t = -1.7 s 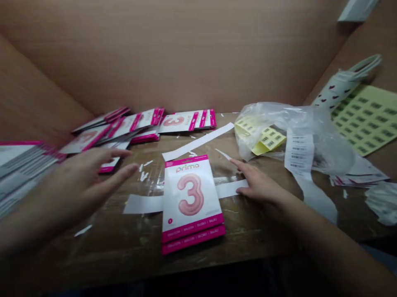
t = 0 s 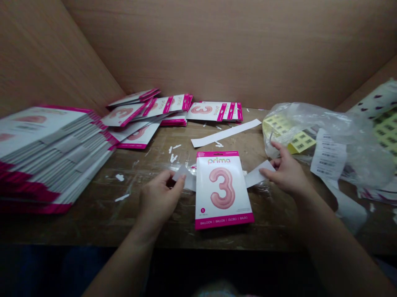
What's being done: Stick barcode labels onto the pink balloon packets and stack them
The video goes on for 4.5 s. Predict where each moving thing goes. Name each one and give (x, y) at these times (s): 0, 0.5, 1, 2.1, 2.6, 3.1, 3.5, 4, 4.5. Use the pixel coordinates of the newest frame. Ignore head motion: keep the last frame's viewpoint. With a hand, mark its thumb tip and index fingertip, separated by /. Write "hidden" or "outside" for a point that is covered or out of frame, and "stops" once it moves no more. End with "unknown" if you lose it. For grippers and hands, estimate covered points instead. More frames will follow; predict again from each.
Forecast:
white paper band: (189, 180) (216, 177) (218, 179) (218, 180) (216, 181) (218, 183) (214, 183) stops
small white barcode label: (271, 138) (226, 146) (222, 157) (217, 159) (216, 160) (208, 175) (214, 178) stops
left hand: (184, 177)/(179, 186) (211, 182)/(211, 187) (214, 183)/(214, 189) (220, 197)/(219, 181) (220, 199)/(218, 184) (221, 201)/(221, 188) (218, 203)/(220, 188) (221, 202)/(223, 193) (201, 187)/(191, 172)
right hand: (262, 169)/(269, 144) (221, 190)/(226, 156) (236, 203)/(224, 172) (236, 202)/(227, 172) (236, 202)/(226, 172) (220, 176)/(226, 173) (215, 177)/(225, 174) (220, 178)/(230, 172) (231, 177)/(237, 183)

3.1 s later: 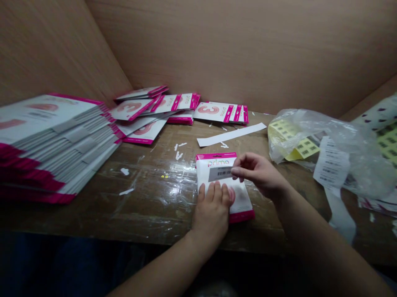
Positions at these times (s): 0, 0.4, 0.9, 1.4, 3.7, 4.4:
bundle of pink balloon packets: (223, 188) (223, 188) (223, 188) (222, 190) (29, 101) (29, 101)
bundle of pink balloon packets: (220, 113) (220, 113) (220, 113) (220, 113) (219, 110) (230, 149)
small white barcode label: (221, 173) (222, 177) (221, 179) (223, 176) (8, 85) (8, 85)
left hand: (225, 201)/(226, 188) (223, 202)/(225, 188) (226, 202)/(227, 193) (207, 186)/(196, 171) (125, 165)/(131, 163) (228, 165)/(212, 131)
right hand: (229, 175)/(234, 173) (220, 176)/(231, 175) (225, 178)/(235, 173) (236, 177)/(241, 184) (227, 106)/(228, 109) (244, 167)/(248, 145)

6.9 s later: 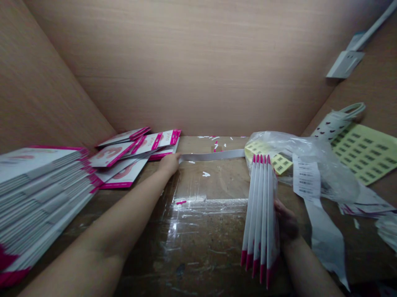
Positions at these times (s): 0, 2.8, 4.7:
bundle of pink balloon packets: (261, 216) hidden (216, 220)
long strip of barcode labels: (311, 198) (311, 198) (322, 201)
white paper band: (211, 156) (211, 236) (195, 204)
left hand: (184, 160)/(181, 157) (182, 269)/(189, 230) (317, 186)/(320, 185)

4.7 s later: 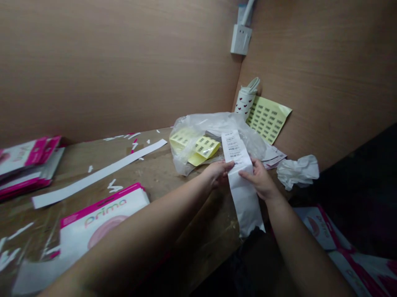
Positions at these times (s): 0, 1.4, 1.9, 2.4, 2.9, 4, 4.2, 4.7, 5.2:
bundle of pink balloon packets: (104, 223) (104, 223) (104, 223) (104, 223) (105, 267) (99, 273) stops
long strip of barcode labels: (241, 175) (230, 175) stops
white paper band: (37, 274) (37, 274) (55, 287) outside (80, 253) (91, 256) (91, 257) (82, 267) (86, 265)
small white barcode label: (243, 166) (214, 168) (164, 178) (166, 164) (108, 183) (98, 231) (98, 232) (105, 218) (106, 219)
left hand: (235, 163)/(237, 162) (180, 179)/(185, 167) unknown
right hand: (240, 172)/(246, 160) (211, 208)/(220, 169) (179, 209)/(171, 181) (172, 199)/(172, 168) (122, 239)/(123, 192) (144, 269)/(113, 237) (147, 266)/(114, 239) (147, 263)/(115, 232) (146, 265)/(112, 233)

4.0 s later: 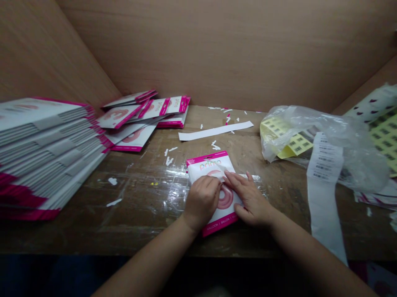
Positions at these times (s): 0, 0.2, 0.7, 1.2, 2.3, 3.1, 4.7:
bundle of pink balloon packets: (215, 191) (215, 191) (214, 188) (215, 190) (217, 190) (217, 190) (224, 181)
white paper band: (218, 179) (218, 180) (213, 182) (215, 183) (213, 182) (208, 184) hidden
small white barcode label: (217, 166) (217, 166) (224, 160) (224, 161) (237, 143) (217, 178) hidden
left hand: (220, 185)/(221, 188) (222, 187)/(222, 189) (222, 202)/(228, 188) (219, 206)/(210, 186) (228, 203)/(224, 188) (225, 205)/(226, 190) (213, 212)/(202, 174)
right hand: (238, 207)/(225, 174) (240, 207)/(225, 176) (239, 205)/(231, 172) (239, 206)/(231, 173) (236, 187)/(230, 167) (220, 179)/(228, 173) (239, 198)/(230, 178)

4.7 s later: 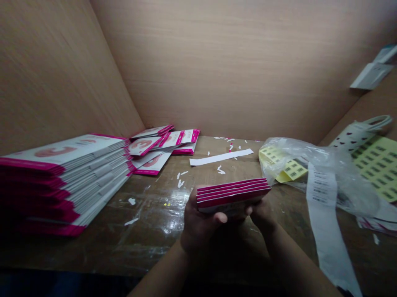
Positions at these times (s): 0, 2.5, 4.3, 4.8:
bundle of pink balloon packets: (232, 196) (117, 139) stops
loose bunch of pink balloon packets: (177, 139) (177, 139) (196, 141) (207, 158)
left hand: (225, 216)/(216, 190) (131, 170)/(137, 168) (152, 176)/(158, 173) (170, 166)/(168, 163)

